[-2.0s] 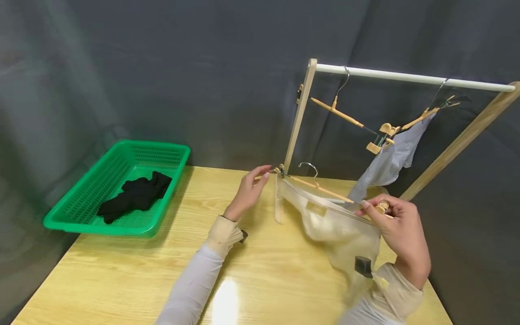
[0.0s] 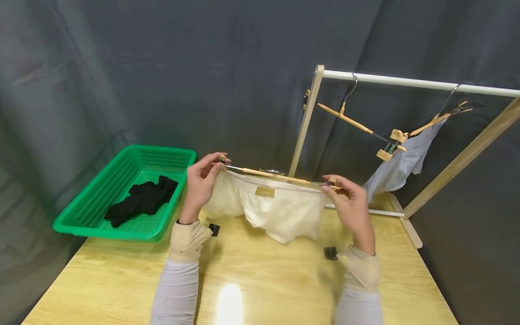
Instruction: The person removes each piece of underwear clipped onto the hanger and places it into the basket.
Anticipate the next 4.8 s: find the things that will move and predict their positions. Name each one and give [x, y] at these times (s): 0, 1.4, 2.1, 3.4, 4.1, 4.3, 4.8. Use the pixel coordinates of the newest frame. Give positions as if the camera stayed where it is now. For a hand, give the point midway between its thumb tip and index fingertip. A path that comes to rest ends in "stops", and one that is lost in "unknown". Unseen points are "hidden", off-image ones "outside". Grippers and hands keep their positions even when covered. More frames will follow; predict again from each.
cream underwear: [272, 208] [275, 211] [279, 224] [280, 224] [280, 226] [281, 228] [284, 233]
left hand: [227, 160] [229, 163] [232, 163] [266, 187] stops

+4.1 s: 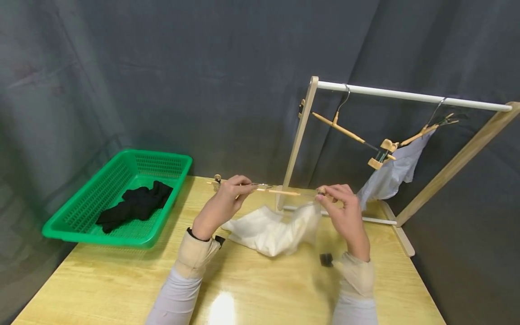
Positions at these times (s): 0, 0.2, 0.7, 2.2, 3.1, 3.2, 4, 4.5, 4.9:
cream underwear: [275, 231] [275, 233] [278, 238] [278, 238] [288, 256] [272, 261] [261, 248] [255, 251] [251, 246]
wooden clip hanger: [271, 190] [272, 191] [271, 190] [285, 190] [298, 192] stops
left hand: [258, 194] [259, 194] [258, 193] [275, 205] [282, 245] [280, 244] [273, 229] [269, 234] [268, 231]
right hand: [323, 196] [324, 196] [322, 193] [304, 199] [314, 201] [315, 201] stops

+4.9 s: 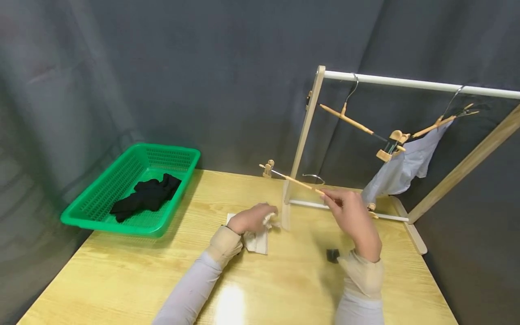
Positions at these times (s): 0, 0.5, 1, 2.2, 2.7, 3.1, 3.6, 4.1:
cream underwear: [257, 239] [254, 225] [246, 215] [240, 202] [235, 196] [226, 188] [215, 184] [196, 176]
wooden clip hanger: [308, 186] [315, 187] [317, 189] [318, 192] [320, 196] stops
left hand: [274, 225] [268, 209] [261, 198] [252, 185] [246, 176] [237, 168] [224, 162] [203, 154]
right hand: [325, 196] [330, 195] [335, 198] [335, 202] [335, 202] [335, 203] [330, 204] [330, 206]

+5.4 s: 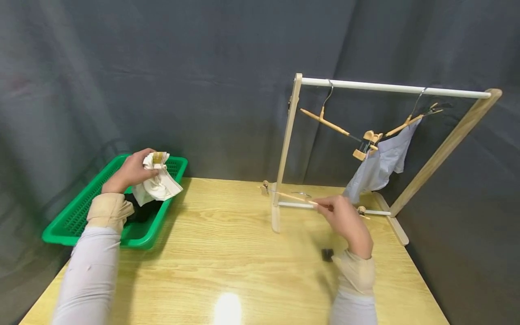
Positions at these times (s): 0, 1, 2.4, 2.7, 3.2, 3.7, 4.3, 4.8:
cream underwear: [157, 183] [148, 197] stops
wooden clip hanger: [306, 200] [307, 199] [314, 200] [315, 201] [321, 205] [326, 205] [327, 201] [332, 193]
left hand: [158, 163] [152, 178] [218, 166] [231, 171] [254, 176] [278, 181] stops
right hand: [318, 207] [319, 206] [324, 206] [326, 207] [336, 210] [340, 212] [340, 208] [346, 201]

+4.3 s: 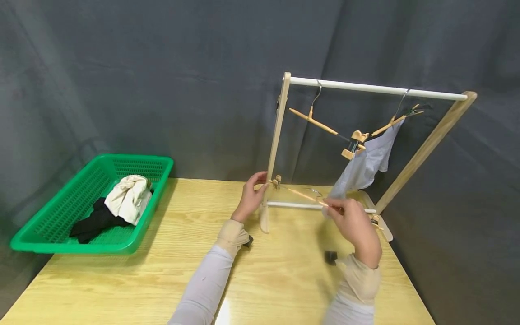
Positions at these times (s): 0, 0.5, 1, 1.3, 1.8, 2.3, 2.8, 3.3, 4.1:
wooden clip hanger: [316, 200] [321, 192] [324, 166] [328, 152] [361, 146] [369, 135] [362, 122] [357, 118] [352, 121]
right hand: [329, 207] [334, 200] [336, 170] [340, 157] [372, 149] [384, 140] [373, 135] [369, 128] [365, 127]

